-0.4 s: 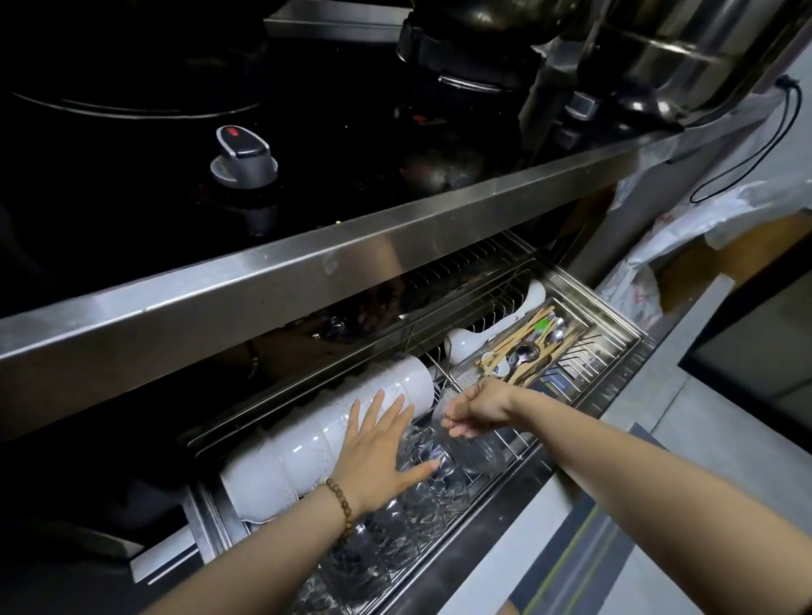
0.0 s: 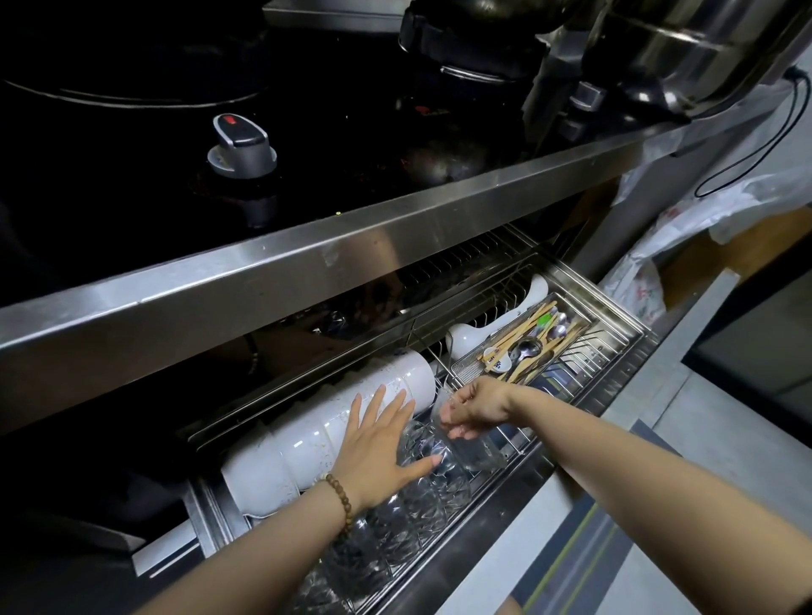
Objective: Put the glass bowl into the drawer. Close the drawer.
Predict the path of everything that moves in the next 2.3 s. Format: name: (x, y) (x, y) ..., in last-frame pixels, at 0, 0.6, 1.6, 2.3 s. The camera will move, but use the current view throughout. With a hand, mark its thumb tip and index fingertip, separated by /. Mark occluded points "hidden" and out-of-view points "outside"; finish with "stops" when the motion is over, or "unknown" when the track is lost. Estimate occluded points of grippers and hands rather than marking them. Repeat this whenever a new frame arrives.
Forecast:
dish drawer with steel wire rack: (450, 441) (450, 441) (434, 457) (401, 394)
left hand: (442, 455)/(414, 392) (429, 438)/(408, 377) (257, 365)/(259, 212) (267, 380)/(263, 211)
right hand: (449, 421)/(446, 425) (459, 372)/(460, 357) (458, 435)/(559, 394) (352, 349)/(437, 281)

